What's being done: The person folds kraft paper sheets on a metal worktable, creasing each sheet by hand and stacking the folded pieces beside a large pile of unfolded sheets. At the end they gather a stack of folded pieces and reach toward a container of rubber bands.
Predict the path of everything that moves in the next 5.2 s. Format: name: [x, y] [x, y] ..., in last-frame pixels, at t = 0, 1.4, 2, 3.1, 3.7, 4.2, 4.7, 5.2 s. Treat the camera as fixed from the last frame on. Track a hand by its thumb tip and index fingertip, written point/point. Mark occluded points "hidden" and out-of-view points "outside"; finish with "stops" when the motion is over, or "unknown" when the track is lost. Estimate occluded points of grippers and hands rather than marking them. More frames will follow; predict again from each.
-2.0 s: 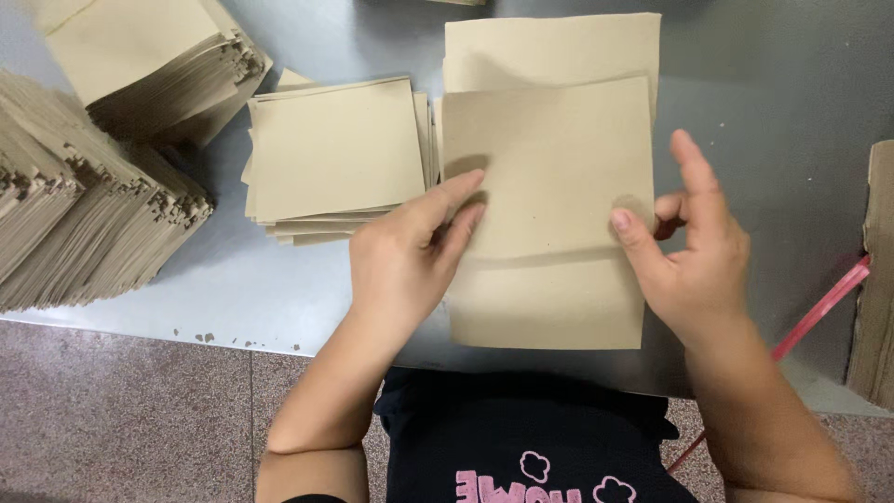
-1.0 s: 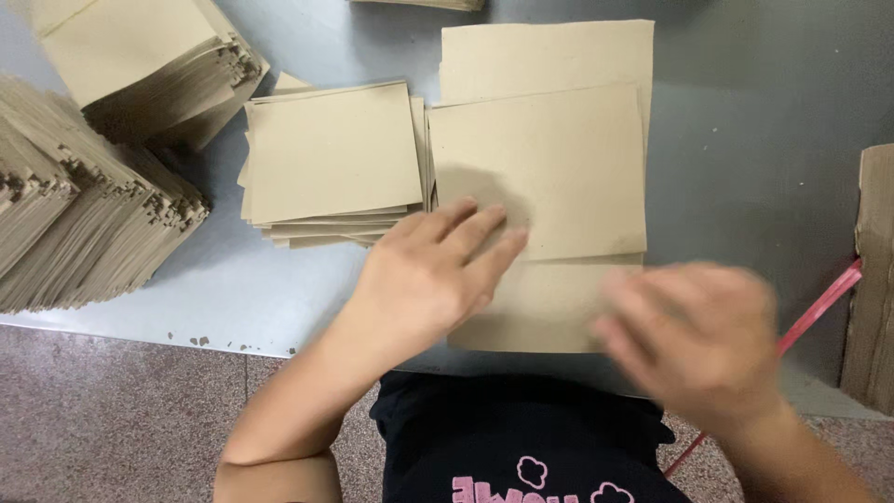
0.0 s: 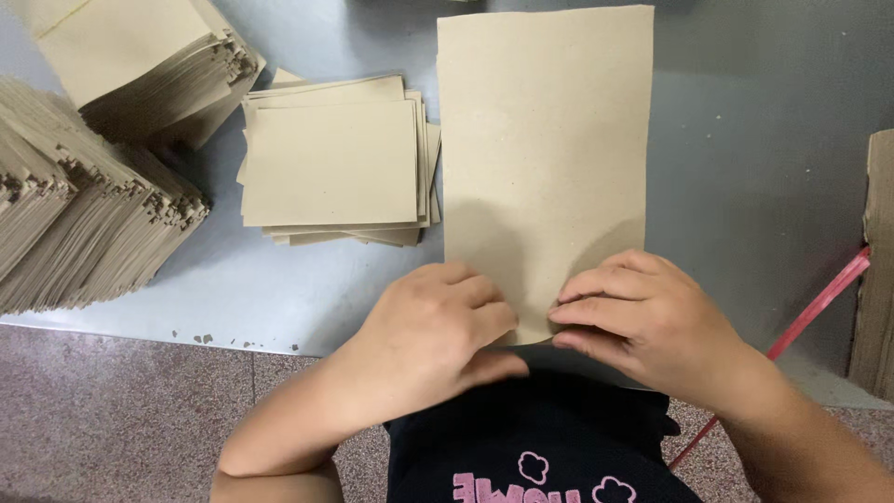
kraft paper sheet: [545, 175] [545, 172] [542, 213] [540, 172] [507, 171] [333, 148] [326, 158] [326, 158]
kraft paper sheet: hidden hidden hidden [511, 304] [511, 304] [511, 304] [545, 174] [544, 174]
left hand: [509, 368]/[503, 331] [484, 357]/[488, 328] [466, 303]/[494, 275] [502, 259]/[465, 172] [448, 268]/[483, 219] [277, 221]/[309, 198] [486, 351]/[502, 321] [504, 356]/[502, 312]
right hand: [559, 343]/[556, 316] [581, 356]/[555, 310] [605, 366]/[589, 325] [538, 290]/[539, 252] [559, 355]/[556, 317] [559, 351]/[551, 317] [565, 353]/[551, 316] [557, 344]/[542, 319]

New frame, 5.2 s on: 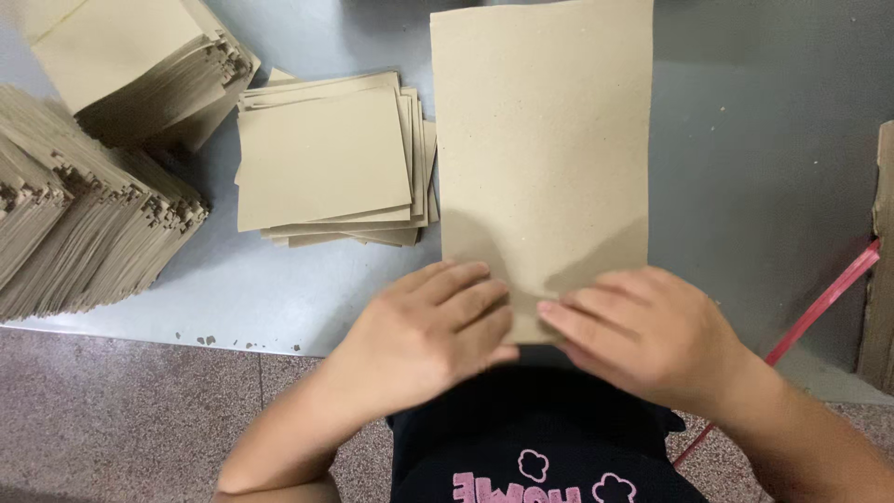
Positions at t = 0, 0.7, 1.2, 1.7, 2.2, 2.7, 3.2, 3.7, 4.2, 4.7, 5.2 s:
kraft paper sheet: [543, 170] [551, 270] [539, 199] [541, 197] [541, 191] [336, 171] stops
kraft paper sheet: hidden [543, 59] [543, 59] [543, 59] [543, 59] [548, 175] [545, 172] [544, 173] [545, 172] [540, 199] [526, 171]
left hand: [506, 355]/[503, 311] [478, 311]/[487, 275] [480, 254]/[475, 211] [494, 279]/[462, 202] [475, 282]/[508, 235] [416, 293]/[413, 241] [496, 361]/[494, 332] [492, 358]/[492, 333] [476, 316]/[502, 276] [437, 266]/[489, 229] [465, 225]/[465, 182]
right hand: [559, 342]/[544, 317] [647, 324]/[631, 272] [623, 248]/[665, 174] [552, 333]/[544, 274] [569, 353]/[570, 325] [561, 341]/[557, 326] [562, 357]/[560, 328] [575, 358]/[567, 321] [582, 356]/[556, 324] [631, 252]/[635, 224] [616, 188]/[640, 141]

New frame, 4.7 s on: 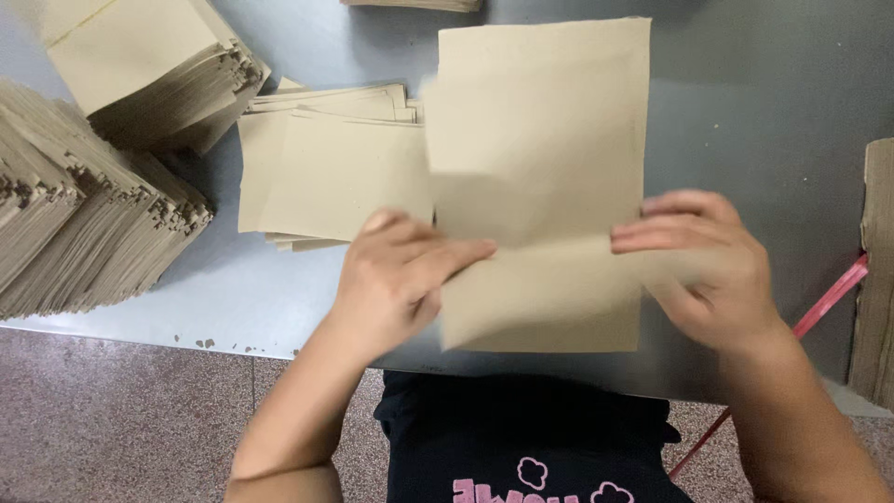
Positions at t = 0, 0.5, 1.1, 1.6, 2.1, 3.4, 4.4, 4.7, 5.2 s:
kraft paper sheet: [539, 210] [526, 182] [525, 171] [528, 171] [447, 156] [331, 172] stops
kraft paper sheet: [545, 49] [545, 49] [545, 49] [545, 49] [545, 49] [542, 186] [536, 169] [530, 174] [529, 167]
left hand: [437, 273]/[489, 238] [465, 233]/[467, 191] [461, 221]/[465, 189] [467, 266]/[450, 193] [402, 253]/[421, 218] [480, 319]/[509, 279] [464, 225]/[433, 142] [465, 211]/[468, 186] [496, 250]/[464, 191]
right hand: [628, 263]/[631, 236] [613, 200]/[636, 155] [600, 195]/[612, 165] [618, 274]/[617, 250] [560, 357]/[558, 325] [565, 381]/[544, 322] [617, 223]/[651, 170] [611, 211]/[642, 152] [524, 278]/[527, 243]

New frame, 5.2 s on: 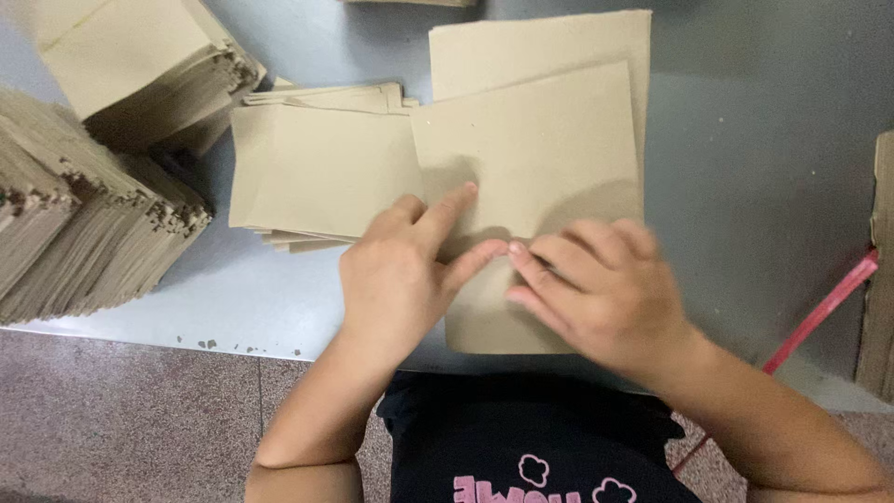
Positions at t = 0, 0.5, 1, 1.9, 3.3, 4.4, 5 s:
kraft paper sheet: [528, 165] [524, 166] [330, 165] [330, 165] [330, 165] [330, 165] hidden
kraft paper sheet: [496, 314] [496, 314] [496, 314] [547, 202] [528, 157] [530, 143] [331, 172]
kraft paper sheet: hidden hidden hidden hidden [539, 287] [539, 287] [539, 182]
left hand: [496, 249]/[463, 189] [476, 276]/[503, 229] [377, 266]/[375, 236] [445, 277]/[482, 229] [461, 211]/[477, 171] [485, 253]/[533, 199] [461, 352]/[456, 276]
right hand: [525, 276]/[527, 241] [561, 356]/[555, 310] [564, 360]/[539, 319] [650, 300]/[594, 254] [613, 165]/[628, 118] [552, 359]/[552, 318] [547, 337]/[545, 323]

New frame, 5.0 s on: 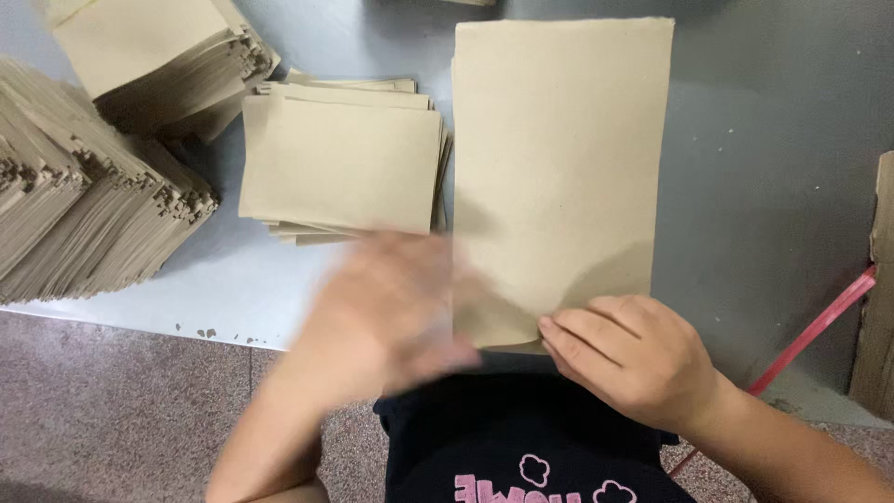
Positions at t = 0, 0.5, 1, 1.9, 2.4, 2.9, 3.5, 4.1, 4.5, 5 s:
kraft paper sheet: [559, 182] [561, 233] [557, 182] [553, 175] [546, 180] [347, 164] [353, 159] stops
kraft paper sheet: hidden [564, 39] [564, 39] [564, 39] [564, 39] [564, 39] [559, 186] [558, 194] [568, 218] [551, 178]
left hand: [464, 350]/[464, 274] [488, 301]/[525, 270] [497, 207]/[445, 122] [522, 253]/[488, 168] [498, 270]/[515, 236] [366, 243]/[360, 216] [497, 357]/[511, 335] [460, 269]/[499, 234] [475, 258]/[493, 206] [478, 215]/[481, 168]
right hand: [551, 339]/[549, 325] [595, 400]/[593, 372] [616, 225]/[681, 158] [534, 311]/[548, 243] [569, 358]/[570, 321] [576, 362]/[562, 318] [578, 366]/[552, 313] [605, 407]/[568, 302] [628, 258]/[652, 212] [618, 204]/[661, 152]

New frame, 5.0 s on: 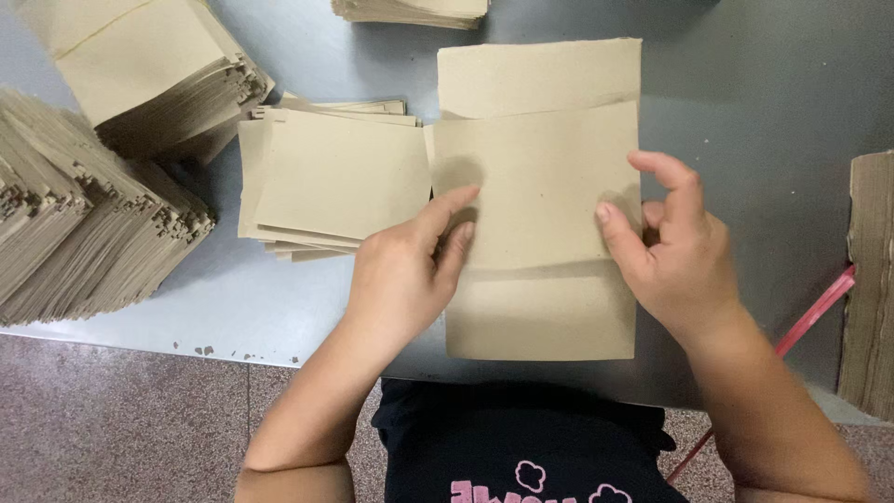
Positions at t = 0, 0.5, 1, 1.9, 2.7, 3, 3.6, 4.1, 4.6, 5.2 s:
kraft paper sheet: [536, 190] [530, 185] [532, 186] [353, 180] [353, 180] [353, 180] [353, 180] hidden hidden hidden
kraft paper sheet: [541, 316] [541, 316] [541, 316] [542, 193] [547, 182] [548, 182] [539, 183] [338, 190] [335, 177] [335, 177]
kraft paper sheet: hidden hidden hidden hidden [543, 319] [543, 319] [543, 319] [541, 206] [549, 204] [542, 198]
left hand: [468, 228]/[469, 182] [468, 225]/[473, 203] [470, 271]/[447, 195] [478, 361]/[481, 296] [481, 212]/[446, 128] [488, 216]/[479, 176] [489, 267]/[499, 209] [343, 260]/[349, 239] [487, 366]/[499, 340] [494, 373]/[491, 341]
right hand: [603, 213]/[641, 162] [598, 194]/[646, 149] [603, 281]/[598, 261] [570, 355]/[558, 337] [618, 238]/[700, 144] [604, 250]/[616, 194] [635, 307]/[652, 266] [558, 366]/[548, 337] [563, 367]/[551, 337] [562, 369]/[555, 329]

